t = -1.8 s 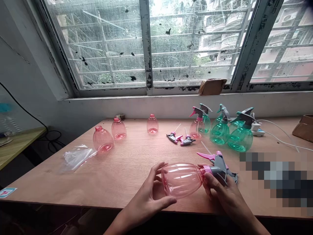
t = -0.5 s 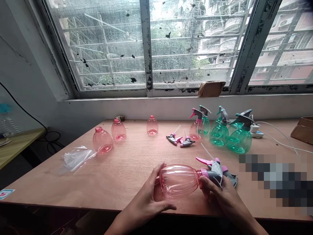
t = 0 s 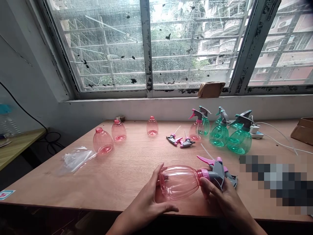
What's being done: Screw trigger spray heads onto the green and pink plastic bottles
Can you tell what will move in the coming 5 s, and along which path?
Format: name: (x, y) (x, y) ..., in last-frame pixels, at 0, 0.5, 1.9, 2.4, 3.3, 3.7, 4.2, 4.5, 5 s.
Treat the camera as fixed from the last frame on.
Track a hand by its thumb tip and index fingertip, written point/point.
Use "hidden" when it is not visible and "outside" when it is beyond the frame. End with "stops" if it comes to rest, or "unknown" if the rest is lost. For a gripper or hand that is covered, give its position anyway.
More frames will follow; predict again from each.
left hand: (176, 207)/(164, 163) (176, 206)/(163, 163) (173, 195)/(163, 163) (173, 195)/(164, 164) (163, 181)/(165, 165) (171, 194)/(168, 168) (168, 184)/(165, 167) (169, 191)/(165, 165) (171, 196)/(165, 167)
right hand: (201, 176)/(204, 186) (199, 179)/(206, 194) (199, 177)/(203, 190) (199, 178)/(205, 192) (200, 179)/(203, 193) (199, 178)/(204, 190) (203, 184)/(198, 175) (202, 172)/(198, 174) (202, 173)/(199, 180)

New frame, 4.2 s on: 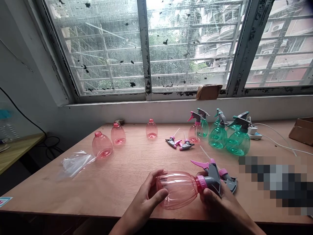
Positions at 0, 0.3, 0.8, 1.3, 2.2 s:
grey and pink trigger spray head: (213, 179) (213, 175) (213, 173) (217, 175) (210, 173)
left hand: (167, 188)/(165, 171) (168, 195)/(164, 168) (170, 200)/(164, 170) (164, 198)/(158, 163) (170, 193)/(161, 169)
right hand: (202, 187)/(197, 178) (201, 175)/(197, 177) (201, 176)/(199, 183) (205, 179)/(200, 185) (199, 175)/(201, 188)

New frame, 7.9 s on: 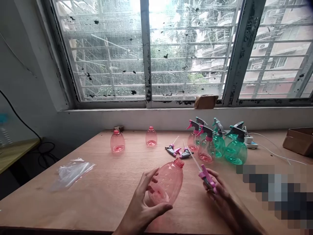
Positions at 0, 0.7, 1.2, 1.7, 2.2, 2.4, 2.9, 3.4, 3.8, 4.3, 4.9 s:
pink plastic bottle: (166, 184) (160, 182) (170, 191) (184, 199) (181, 196) (182, 198) (183, 199) (183, 197) stops
grey and pink trigger spray head: (208, 180) (234, 177) (214, 182) (215, 180) (218, 183) (220, 185) stops
left hand: (169, 203)/(159, 173) (152, 180)/(148, 170) (161, 192)/(156, 174) (184, 224)/(172, 181) (179, 219)/(168, 178) (179, 221)/(169, 179) (175, 212)/(166, 177) (173, 206)/(166, 177) (179, 227)/(166, 177) (179, 232)/(164, 175) (180, 227)/(166, 177)
right hand: (220, 185)/(204, 173) (232, 176)/(225, 181) (208, 189)/(204, 194) (206, 187)/(207, 198) (208, 190)/(206, 190) (207, 191)/(204, 188) (206, 190)/(206, 194) (206, 191)/(203, 192) (205, 190)/(203, 190) (204, 191)/(204, 197) (205, 190)/(209, 204)

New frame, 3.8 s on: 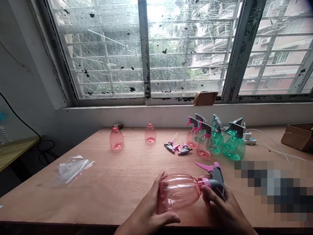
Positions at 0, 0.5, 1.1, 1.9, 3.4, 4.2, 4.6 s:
left hand: (176, 220)/(164, 172) (177, 224)/(163, 171) (177, 219)/(165, 172) (172, 204)/(166, 173) (171, 205)/(167, 175) (173, 212)/(166, 175) (176, 225)/(166, 173)
right hand: (203, 184)/(200, 185) (201, 185)/(202, 191) (202, 185)/(206, 197) (202, 184)/(205, 194) (203, 184)/(207, 197) (202, 185)/(200, 183) (202, 184)/(201, 185)

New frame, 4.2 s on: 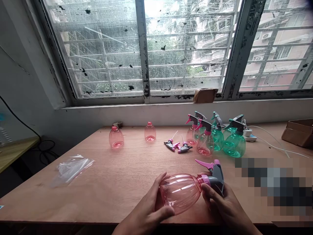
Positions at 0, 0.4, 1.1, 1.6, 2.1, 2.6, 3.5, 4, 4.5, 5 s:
left hand: (173, 210)/(166, 173) (176, 223)/(166, 172) (175, 225)/(166, 172) (175, 222)/(165, 171) (176, 221)/(165, 172) (175, 211)/(167, 173) (174, 211)/(166, 173) (176, 223)/(167, 173) (172, 204)/(167, 173) (169, 199)/(166, 172)
right hand: (201, 182)/(200, 181) (202, 182)/(200, 182) (202, 183)/(203, 190) (202, 183)/(199, 180) (202, 183)/(201, 186) (203, 183)/(202, 185) (202, 183)/(200, 182) (202, 183)/(199, 179) (202, 183)/(200, 181) (201, 183)/(204, 193)

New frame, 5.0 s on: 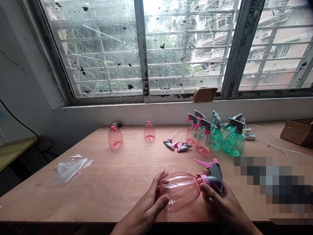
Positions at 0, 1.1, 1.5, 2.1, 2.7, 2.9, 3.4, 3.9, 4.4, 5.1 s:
left hand: (168, 198)/(165, 171) (175, 217)/(166, 172) (175, 217)/(165, 171) (176, 223)/(165, 171) (176, 226)/(167, 172) (171, 207)/(166, 172) (175, 222)/(166, 172) (175, 222)/(166, 171) (174, 212)/(166, 171) (175, 221)/(167, 172)
right hand: (200, 182)/(203, 192) (201, 181)/(200, 179) (202, 183)/(200, 176) (202, 182)/(200, 178) (202, 182)/(200, 178) (202, 182)/(199, 178) (202, 182)/(199, 181) (201, 182)/(199, 179) (202, 182)/(200, 180) (202, 182)/(202, 187)

